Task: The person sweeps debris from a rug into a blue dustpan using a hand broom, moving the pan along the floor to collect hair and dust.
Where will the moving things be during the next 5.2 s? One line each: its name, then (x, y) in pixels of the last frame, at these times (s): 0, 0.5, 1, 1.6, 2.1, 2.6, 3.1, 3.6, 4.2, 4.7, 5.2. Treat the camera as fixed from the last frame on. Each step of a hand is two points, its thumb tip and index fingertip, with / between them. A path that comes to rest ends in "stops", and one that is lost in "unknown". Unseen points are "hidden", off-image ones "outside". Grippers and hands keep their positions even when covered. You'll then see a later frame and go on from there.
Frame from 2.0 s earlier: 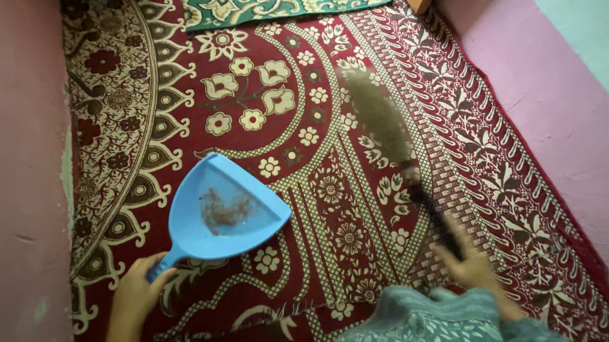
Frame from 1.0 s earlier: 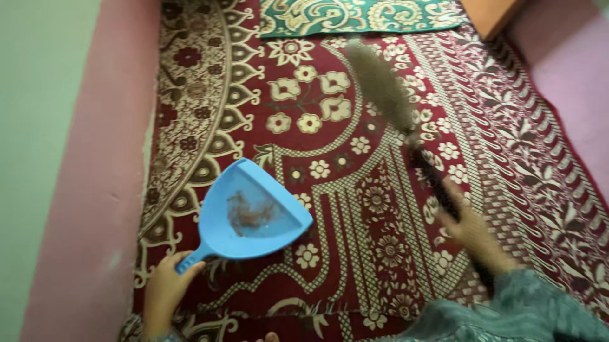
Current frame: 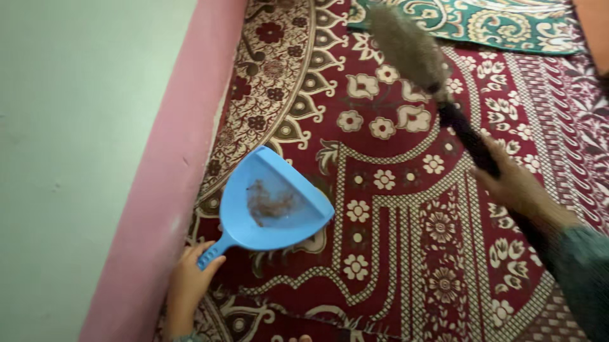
blue plastic dustpan: (268, 205) (250, 219) (278, 165) (238, 131) (301, 173) (306, 188) (308, 184) stops
grass hand broom with black handle: (442, 97) (338, 216) (507, 163) (335, 281) (533, 211) (445, 334) (603, 231) (527, 226) (467, 166) (456, 321) (473, 158)
left hand: (221, 260)/(210, 245) (217, 258)/(206, 245) (244, 241)/(230, 227) (242, 225)/(227, 217) (279, 229)/(263, 220) (295, 214)/(282, 195) (401, 231)/(397, 216) (407, 270)/(402, 259) (459, 227)/(442, 200) (391, 318)/(413, 297) (422, 205)/(433, 168)
right hand: (473, 179)/(481, 144) (406, 279)/(390, 239) (513, 258)/(508, 246) (409, 328)/(389, 292) (566, 274)/(572, 251) outside/(516, 341) outside (566, 298)/(563, 269) (593, 259)/outside outside outside

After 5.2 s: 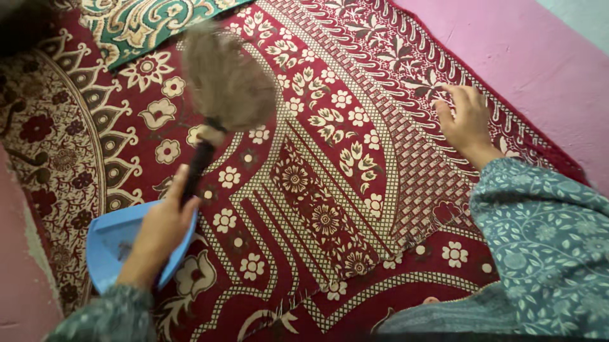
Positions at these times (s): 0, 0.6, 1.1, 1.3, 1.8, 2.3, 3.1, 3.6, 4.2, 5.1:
blue plastic dustpan: (122, 243) (122, 243) (122, 243) (122, 243) (122, 243) (129, 255) (185, 201) (185, 204) (177, 226) (171, 247)
grass hand broom with black handle: (211, 136) (261, 152) (267, 216) (229, 206) (168, 88) (320, 74) (252, 171) (307, 53) (225, 198) (253, 209)
left hand: (201, 204)/(186, 168) (232, 203)/(229, 169) (210, 277)/(213, 232) (192, 264)/(185, 227) (201, 202)/(185, 174) (146, 322)/(123, 312) (152, 265)/(141, 249) (153, 267)/(141, 260) (142, 286)/(129, 273) (129, 326)/(117, 307)
right hand: (440, 103)/(445, 88) (469, 89)/(469, 82) (438, 86)/(439, 80) (393, 102)/(393, 89) (241, 215)/(250, 204) (367, 147)/(377, 134) (327, 209)/(307, 178) (353, 123)/(356, 87) (304, 229)/(279, 199) (325, 255)/(304, 222)

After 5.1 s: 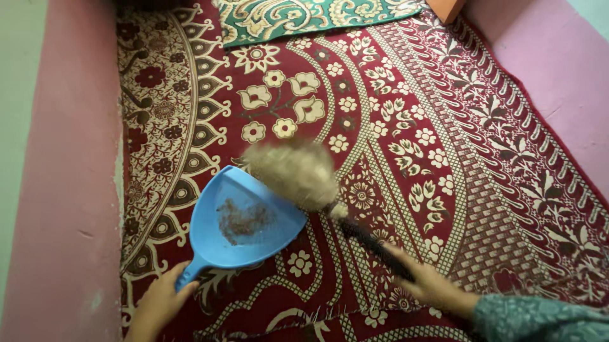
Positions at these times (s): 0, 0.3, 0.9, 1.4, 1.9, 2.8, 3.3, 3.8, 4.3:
blue plastic dustpan: (240, 223) (231, 223) (185, 234) (168, 216) (112, 167) (150, 166) (162, 166) (134, 170) (159, 170)
grass hand broom with black handle: (337, 212) (325, 211) (292, 192) (304, 175) (314, 320) (315, 242) (327, 175) (379, 130) (289, 133)
left hand: (196, 283)/(188, 262) (185, 284)/(176, 268) (150, 304)/(140, 291) (149, 292)/(135, 283) (117, 270)/(97, 262) (149, 253)/(135, 248) (157, 252)/(138, 245) (144, 258)/(133, 255) (162, 254)/(150, 247)
right hand: (398, 277)/(385, 239) (399, 264)/(383, 225) (352, 250)/(342, 215) (370, 239)/(365, 202) (398, 320)/(379, 301) (394, 272)/(377, 254) (380, 214)/(376, 202) (419, 188)/(419, 173) (325, 169)/(326, 154)

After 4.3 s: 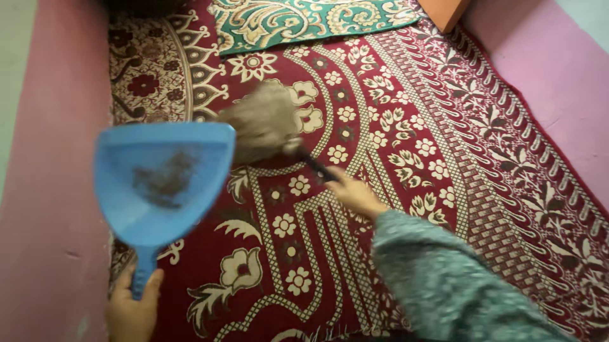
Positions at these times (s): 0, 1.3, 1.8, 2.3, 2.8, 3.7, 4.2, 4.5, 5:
blue plastic dustpan: (160, 185) (287, 222) (226, 243) (216, 259) (232, 272) (233, 282) (224, 298) (230, 280) (179, 294)
grass hand broom with black handle: (293, 147) (357, 214) (445, 95) (294, 243) (485, 158) (412, 158) (310, 283) (329, 223) (299, 192)
left hand: (160, 274)/(148, 266) (258, 261)/(248, 243) (197, 310)/(184, 291) (187, 315)/(176, 298) outside/(183, 326) outside/(183, 333) outside/(184, 331) outside/(176, 337) outside
right hand: (329, 184)/(331, 168) (423, 269)/(405, 230) (441, 145)/(459, 117) (367, 289)/(341, 253) (485, 236)/(501, 200) (449, 244)/(446, 204) outside/(364, 297) (402, 290)/(387, 247) (359, 238)/(338, 207)

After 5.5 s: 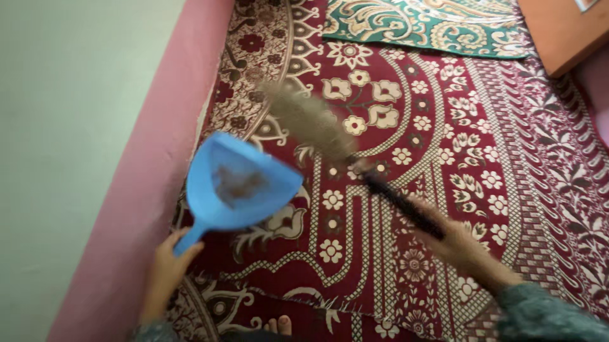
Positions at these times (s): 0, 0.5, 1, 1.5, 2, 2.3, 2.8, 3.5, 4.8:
blue plastic dustpan: (236, 187) (240, 91) (202, 122) (209, 107) (280, 160) (297, 179) (308, 171) stops
grass hand broom with black handle: (360, 167) (268, 281) (432, 171) (281, 178) (477, 181) (541, 202) (527, 111) (502, 287) (488, 132)
left hand: (201, 243)/(189, 231) (211, 177)/(198, 161) (193, 201)/(176, 190) (212, 194)/(198, 189) (259, 212)/(247, 201) (280, 216)/(262, 196) (529, 171)/(512, 146) (475, 283)/(462, 269) (496, 177)/(479, 166)
right hand: (415, 235)/(410, 197) (355, 307)/(334, 274) (451, 235)/(453, 215) (338, 215)/(329, 188) (490, 233)/(493, 217) (534, 273)/(550, 255) (505, 260)/(540, 235) outside (499, 239)/(528, 213)

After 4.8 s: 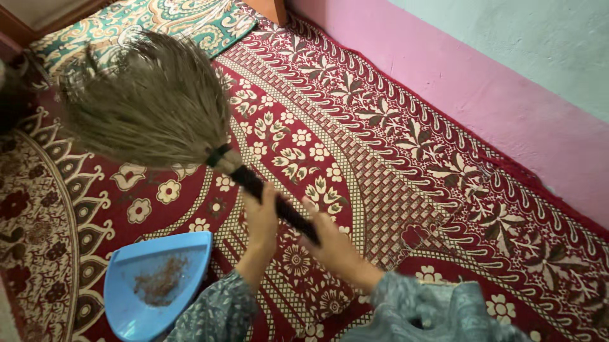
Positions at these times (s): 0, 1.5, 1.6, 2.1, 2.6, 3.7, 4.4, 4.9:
blue plastic dustpan: (157, 285) (157, 285) (157, 285) (162, 283) (158, 284) (124, 328) (109, 337) outside
grass hand broom with black handle: (226, 161) (293, 145) (300, 120) (226, 212) (289, 189) (280, 141) (163, 276) (142, 309)
left hand: (269, 187)/(259, 181) (194, 311)/(169, 277) (161, 339)/(123, 309) outside outside outside outside outside
right hand: (302, 241)/(307, 200) (361, 202)/(356, 176) (361, 187)/(361, 157) (291, 260)/(276, 227) (355, 266)/(349, 229) (321, 215)/(327, 184) (267, 315)/(256, 301) (237, 332)/(228, 320)

